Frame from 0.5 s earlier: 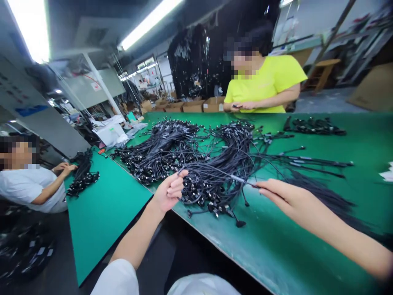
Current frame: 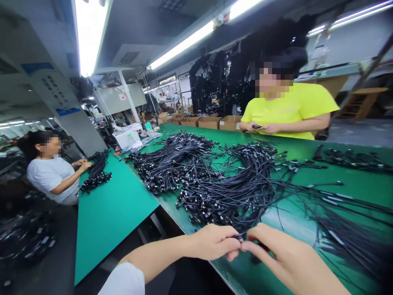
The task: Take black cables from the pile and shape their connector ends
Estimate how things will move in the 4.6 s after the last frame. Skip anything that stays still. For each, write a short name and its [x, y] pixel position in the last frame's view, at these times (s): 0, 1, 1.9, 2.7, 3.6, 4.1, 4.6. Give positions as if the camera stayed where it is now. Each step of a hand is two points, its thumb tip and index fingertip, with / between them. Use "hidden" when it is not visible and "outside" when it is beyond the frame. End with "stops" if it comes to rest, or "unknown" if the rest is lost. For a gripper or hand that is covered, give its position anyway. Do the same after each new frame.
black cable with connectors: [241, 238] [262, 272] outside outside outside [286, 261] [288, 271]
thin black twist tie: hidden hidden hidden hidden hidden [373, 294] [285, 280]
left hand: [246, 245]/[241, 252] outside [271, 290]/outside outside outside [286, 268]/[283, 284] [287, 274]/[295, 273]

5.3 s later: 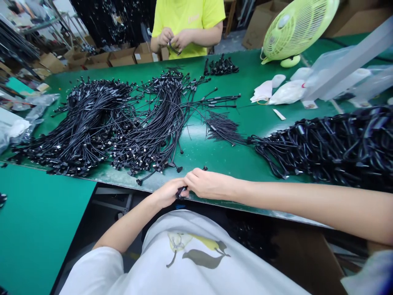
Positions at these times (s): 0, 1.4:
black cable with connectors: [182, 189] [186, 164]
left hand: [192, 182]/[187, 189] [184, 168]/[186, 183]
right hand: [194, 183]/[197, 185] [186, 165]/[190, 174]

